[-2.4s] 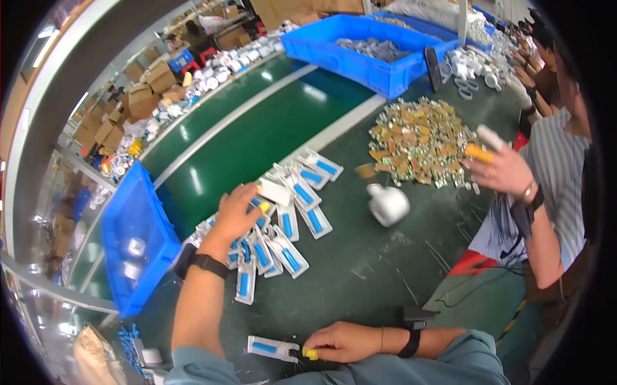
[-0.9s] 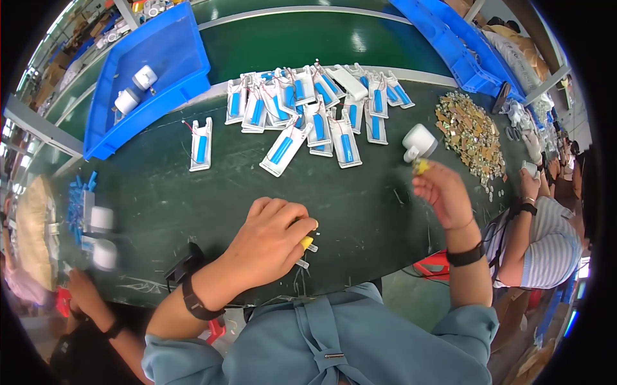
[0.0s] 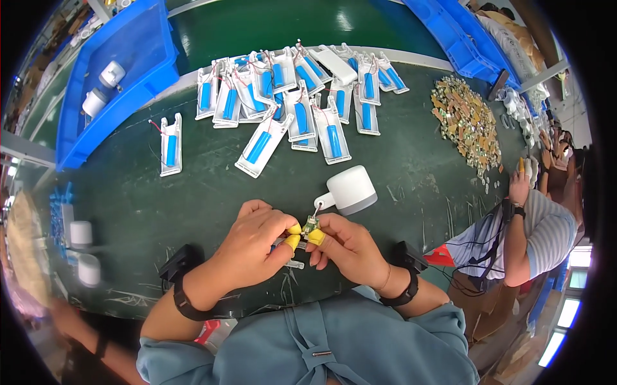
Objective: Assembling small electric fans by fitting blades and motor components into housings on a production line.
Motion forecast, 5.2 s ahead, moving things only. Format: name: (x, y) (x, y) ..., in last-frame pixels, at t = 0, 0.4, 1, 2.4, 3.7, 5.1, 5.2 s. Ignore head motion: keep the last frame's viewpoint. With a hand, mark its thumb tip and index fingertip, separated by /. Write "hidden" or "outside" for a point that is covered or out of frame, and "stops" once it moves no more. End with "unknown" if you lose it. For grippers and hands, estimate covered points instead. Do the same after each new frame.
white round fan head with wired circuit board: (351, 190) (349, 192) (337, 199) (330, 199) (172, 260) (106, 258) (106, 258)
white handle housing with blue battery: (292, 257) (293, 261) (289, 270) (285, 267) (134, 271) (102, 280) (102, 280)
white handle housing with blue battery: hidden hidden hidden (188, 186) (188, 186) (286, 273) (285, 273)
left hand: (284, 243)/(294, 227) (286, 243)/(294, 229) (287, 251)/(293, 236) (276, 251)/(286, 241) (131, 260)/(136, 248) (286, 249)/(297, 231) (287, 249)/(297, 231)
right hand: (316, 236)/(306, 232) (316, 244)/(307, 239) (313, 250)/(308, 240) (306, 251)/(296, 246) (309, 271)/(300, 264) (305, 256)/(303, 243) (305, 256)/(303, 244)

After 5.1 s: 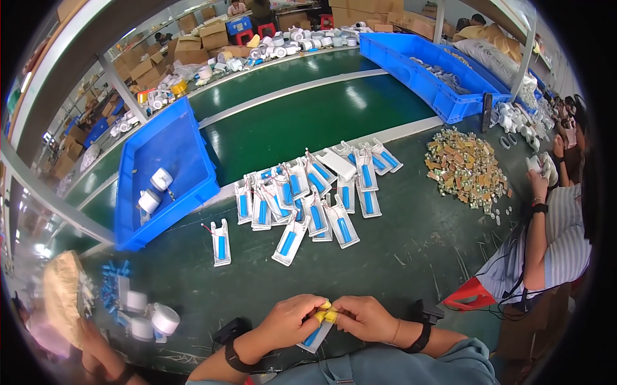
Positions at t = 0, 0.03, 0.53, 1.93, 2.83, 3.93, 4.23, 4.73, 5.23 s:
left hand: (317, 316)/(324, 302) (317, 317)/(324, 302) (321, 318)/(327, 304) (312, 322)/(316, 310) stops
right hand: (333, 321)/(330, 311) (333, 321)/(330, 312) (337, 317)/(330, 308) (329, 317)/(324, 307) (324, 319)/(326, 313) (326, 320)/(323, 310) (326, 321)/(325, 311) (327, 321)/(326, 311) (409, 211)/(401, 197)

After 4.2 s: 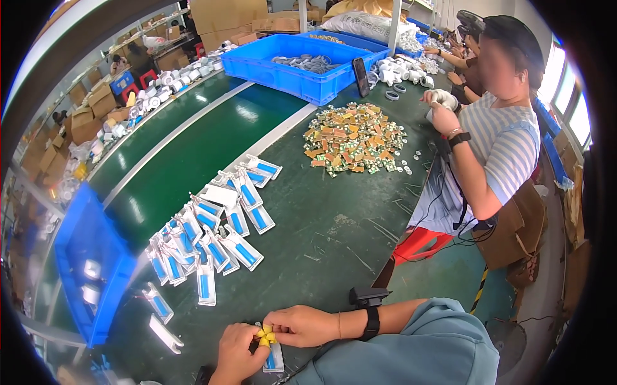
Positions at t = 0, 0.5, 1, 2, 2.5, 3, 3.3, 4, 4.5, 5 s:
white round fan head with wired circuit board: hidden (323, 190) (323, 190) (291, 249) (268, 275) (266, 283) (266, 285) (266, 286) (265, 294) (262, 297)
white handle housing with blue battery: (272, 354) (272, 354) (272, 352) (276, 349) (274, 351) (270, 350) (270, 352) (272, 357) (260, 353) (259, 360)
right hand: (276, 338)/(269, 330) (276, 339)/(270, 330) (299, 210)/(284, 201) (289, 281)/(289, 284) (278, 314)/(273, 318) (284, 326)/(280, 328) (282, 326)/(278, 328) (281, 326)/(275, 325) (282, 336)/(270, 336) (275, 338)/(267, 341)

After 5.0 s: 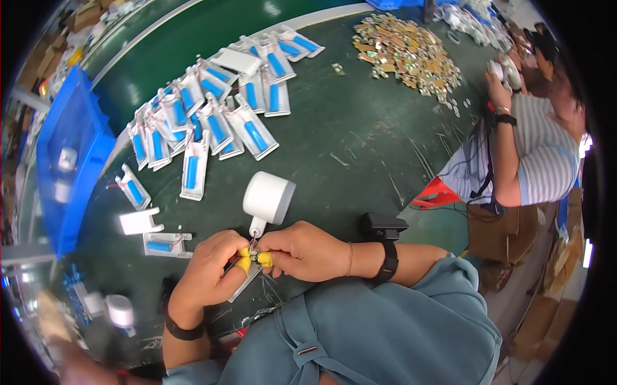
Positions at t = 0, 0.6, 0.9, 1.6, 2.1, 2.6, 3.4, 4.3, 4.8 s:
white round fan head with wired circuit board: (268, 198) (266, 200) (267, 198) (187, 291) (139, 300) stops
white handle housing with blue battery: (245, 280) (261, 279) (266, 280) (156, 314) (123, 301) stops
white handle housing with blue battery: (167, 245) (167, 245) (167, 245) (167, 245) (183, 240) (287, 236) hidden hidden hidden
left hand: (242, 265)/(246, 250) (243, 266)/(247, 251) (249, 264)/(252, 251) (140, 312)/(137, 303) (181, 243)/(177, 224) (282, 232)/(282, 219) (281, 241)/(275, 215) (277, 247)/(275, 229) (279, 254)/(276, 236)
right hand: (270, 256)/(260, 257) (280, 258)/(276, 252) (286, 260)/(281, 254) (302, 262)/(294, 260) (298, 259)/(290, 258) (301, 232)/(297, 217) (297, 232)/(289, 220) (296, 236)/(288, 228) (294, 239)/(284, 231)

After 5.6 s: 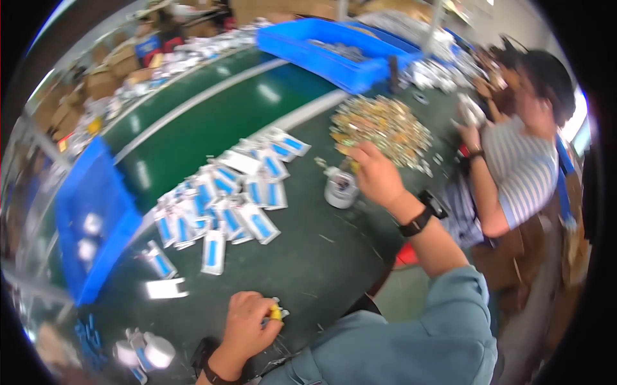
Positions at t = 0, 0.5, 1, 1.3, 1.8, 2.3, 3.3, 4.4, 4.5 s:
white round fan head with wired circuit board: (341, 190) (340, 206) (322, 224) (295, 238) (285, 251) (283, 258) (285, 266) (279, 270) (279, 270)
white handle housing with blue battery: (276, 311) (272, 310) (268, 308) (266, 308) (263, 315) (265, 317) (281, 320) stops
left hand: (274, 317)/(272, 303) (289, 312)/(286, 302) (289, 313)/(286, 304) (272, 312)/(267, 300) (273, 317)/(272, 303) (275, 319)/(276, 305) (282, 324)/(281, 310) (275, 326)/(279, 313) (275, 326)/(279, 313)
right hand: (361, 170)/(347, 155) (368, 200)/(364, 204) (360, 231)/(349, 233) (305, 284)/(297, 285) (297, 307)/(288, 301) (298, 312)/(290, 307) (303, 314)/(294, 308) (300, 316)/(291, 317) (301, 315)/(292, 316)

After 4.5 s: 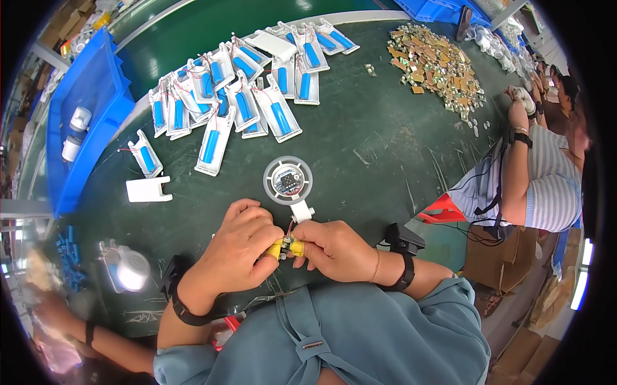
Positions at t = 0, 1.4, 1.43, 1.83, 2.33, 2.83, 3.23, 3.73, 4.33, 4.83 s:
white round fan head with wired circuit board: (288, 181) (218, 240) (222, 241) (228, 246) (127, 242) (89, 249) stops
white round fan head with wired circuit board: hidden hidden hidden (353, 73) (353, 73) (353, 73) (353, 73) (350, 82) (351, 140) (315, 174)
white handle housing with blue battery: (279, 252) (186, 285) (188, 285) (122, 297) stops
white handle housing with blue battery: (146, 156) (146, 156) (146, 156) (146, 156) (146, 156) (149, 156) (133, 192) (232, 226) (233, 226) (280, 252)
left hand: (270, 253)/(279, 238) (179, 288)/(177, 278) (182, 289)/(180, 279) (225, 288)/(209, 272) (133, 253)/(115, 230) (129, 160)/(118, 147) (130, 198)/(126, 182) (224, 234)/(231, 223) (225, 231)/(230, 216) (282, 255)/(287, 239)
right hand: (303, 245)/(293, 244) (309, 255)/(296, 247) (309, 255)/(296, 247) (309, 256)/(296, 248) (310, 254)/(298, 247) (308, 255)/(294, 248) (357, 181)/(341, 175) (347, 119)/(336, 126) (352, 196)/(341, 197) (315, 243)/(301, 234)

